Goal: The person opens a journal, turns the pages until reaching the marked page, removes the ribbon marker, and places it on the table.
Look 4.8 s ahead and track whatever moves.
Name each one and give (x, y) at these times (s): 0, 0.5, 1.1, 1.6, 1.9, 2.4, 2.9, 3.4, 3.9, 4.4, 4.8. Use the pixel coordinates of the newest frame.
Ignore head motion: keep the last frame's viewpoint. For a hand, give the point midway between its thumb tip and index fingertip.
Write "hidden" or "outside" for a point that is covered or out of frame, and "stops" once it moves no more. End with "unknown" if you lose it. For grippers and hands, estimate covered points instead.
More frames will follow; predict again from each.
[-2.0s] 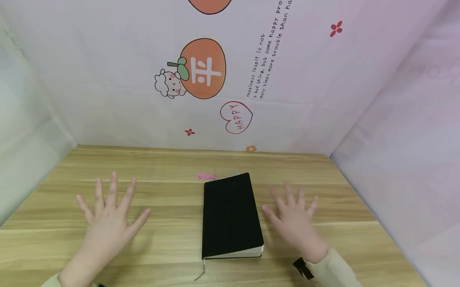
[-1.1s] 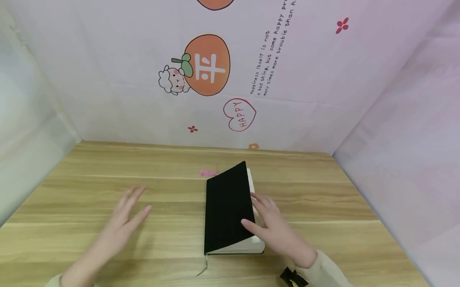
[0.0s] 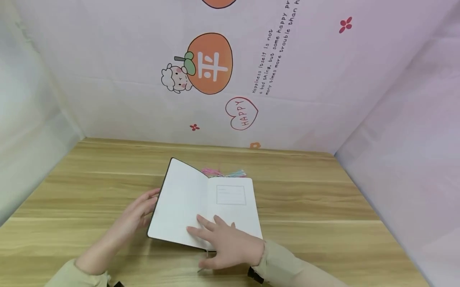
left hand: (162, 193) (162, 202) stops
right hand: (197, 246) (197, 257) (212, 243) (237, 202) (241, 191) (243, 191) (243, 190) (243, 191) (247, 191) (235, 183) (205, 212)

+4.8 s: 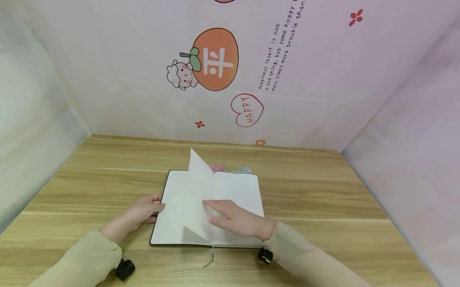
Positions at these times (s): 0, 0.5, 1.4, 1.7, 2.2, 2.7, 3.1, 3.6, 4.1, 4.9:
right hand: (211, 210) (203, 230) (242, 186) (246, 179) (255, 179) (248, 183) (223, 196) (205, 234) (217, 226) (243, 188)

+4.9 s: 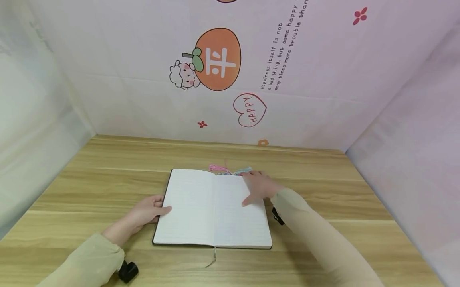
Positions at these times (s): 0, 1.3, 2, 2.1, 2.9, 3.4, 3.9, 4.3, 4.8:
right hand: (246, 189) (249, 192) (211, 222) (210, 225) (216, 214) (245, 191) (241, 191) stops

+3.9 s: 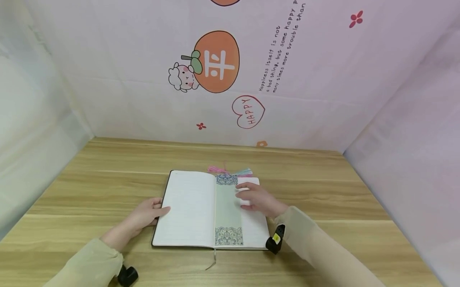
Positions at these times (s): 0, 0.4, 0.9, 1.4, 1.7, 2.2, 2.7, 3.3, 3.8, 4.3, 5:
pale green bookmark with patterned ends and pink tassel: (228, 210) (227, 210) (229, 208) (252, 198) (271, 197) (280, 201) stops
right hand: (240, 192) (236, 196) (239, 194) (261, 184) (278, 185) (286, 190) (283, 192) (286, 191) (266, 196) (251, 198) (248, 194)

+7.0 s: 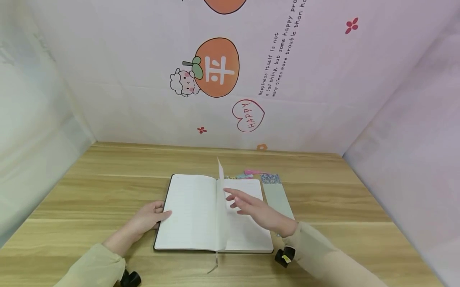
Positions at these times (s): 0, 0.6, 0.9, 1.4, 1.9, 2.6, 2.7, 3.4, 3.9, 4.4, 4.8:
right hand: (233, 194) (210, 229) (209, 236) (219, 231) (237, 212) (248, 193) (248, 193) (247, 197) (248, 203) (254, 212) (254, 214)

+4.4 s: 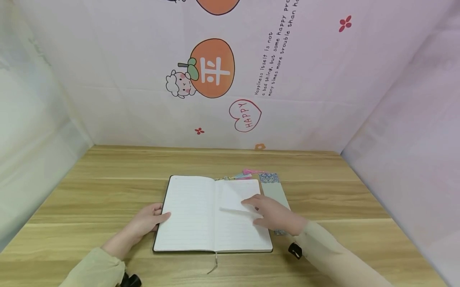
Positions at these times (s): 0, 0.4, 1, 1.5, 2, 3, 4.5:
right hand: (252, 212) (252, 214) (236, 198) (214, 221) (207, 240) (235, 212) (244, 193)

